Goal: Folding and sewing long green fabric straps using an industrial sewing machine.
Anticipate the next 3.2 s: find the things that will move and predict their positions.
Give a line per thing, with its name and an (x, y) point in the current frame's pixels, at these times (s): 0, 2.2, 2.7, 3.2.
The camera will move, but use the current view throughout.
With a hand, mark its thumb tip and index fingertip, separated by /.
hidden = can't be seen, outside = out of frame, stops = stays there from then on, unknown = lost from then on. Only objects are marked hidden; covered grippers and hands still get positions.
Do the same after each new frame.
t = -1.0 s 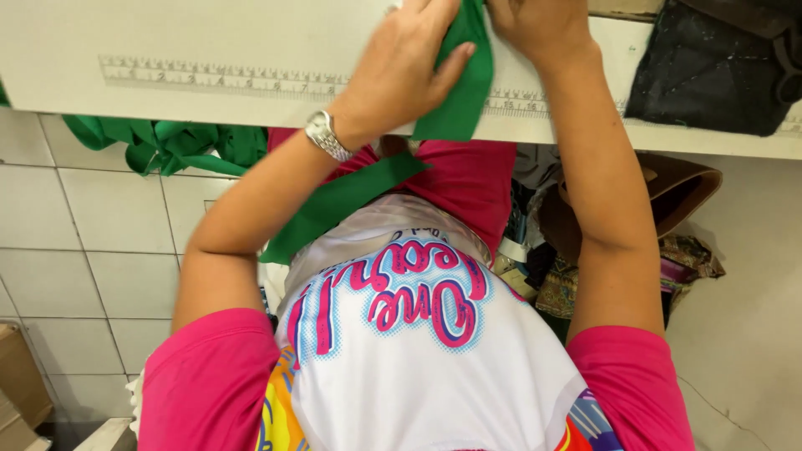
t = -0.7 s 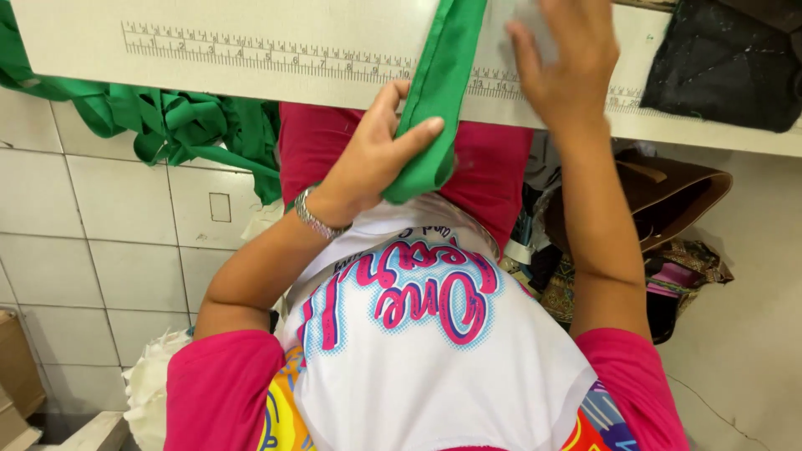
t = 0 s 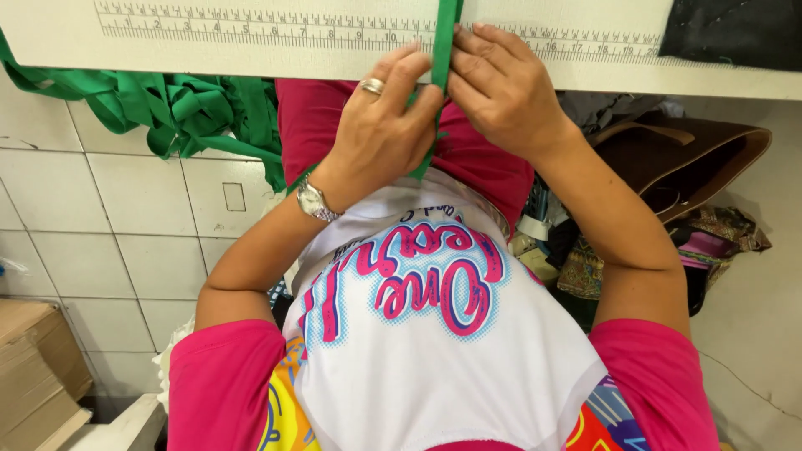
long green fabric strap: (441, 69) outside (431, 55) (430, 92)
left hand: (425, 100)/(425, 105) outside (428, 95)/(428, 69) (431, 126)/(410, 103)

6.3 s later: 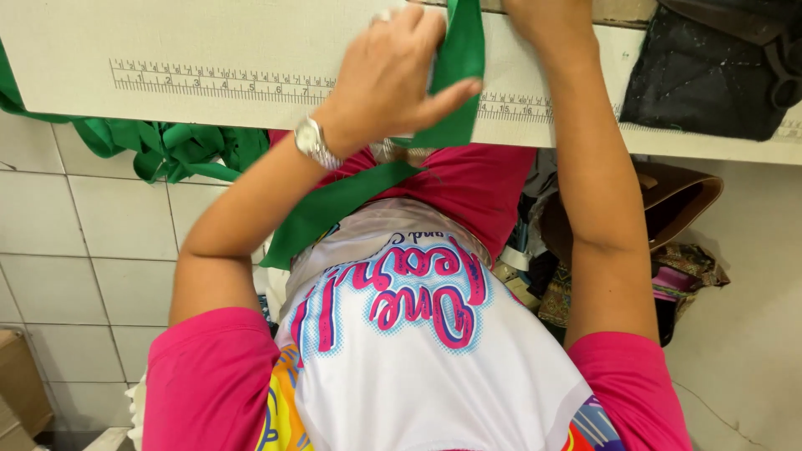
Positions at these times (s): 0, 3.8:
long green fabric strap: (459, 69) (427, 84)
left hand: (461, 77)/(432, 45) (415, 55)/(403, 48)
right hand: (489, 39)/(482, 31) (402, 140)/(423, 72)

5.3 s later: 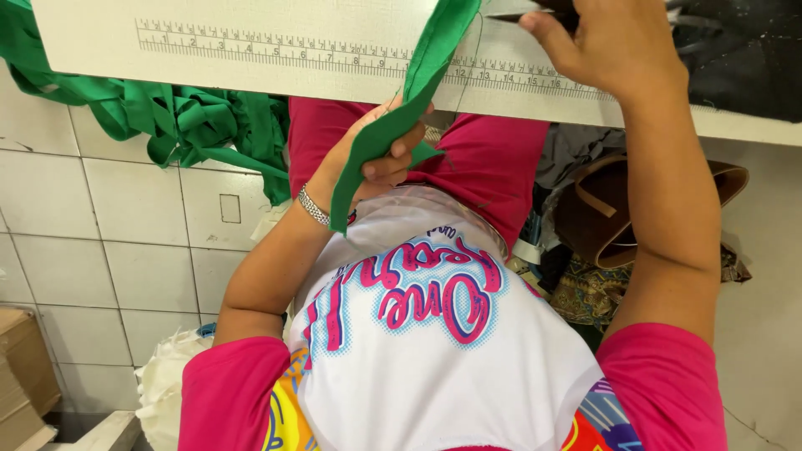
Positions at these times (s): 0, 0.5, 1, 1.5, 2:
long green fabric strap: (407, 110) (409, 108) (404, 109) (434, 121) (444, 125)
left hand: (403, 100)/(432, 111) (405, 106)/(431, 111) (406, 125)/(418, 106) (441, 144)/(439, 101) (432, 133)/(435, 115)
right hand: (533, 22)/outside (508, 19)/(506, 35) (724, 11)/(718, 42) (477, 92)/(492, 71) (456, 107)/(450, 100)

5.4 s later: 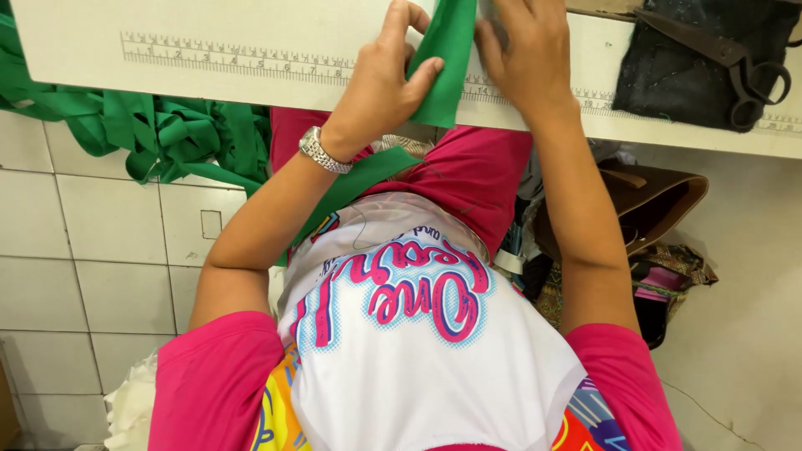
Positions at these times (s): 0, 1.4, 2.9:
long green fabric strap: (447, 60) (443, 87) (447, 65)
left hand: (437, 62)/(424, 35) (429, 96)/(424, 86) (430, 107)/(441, 101)

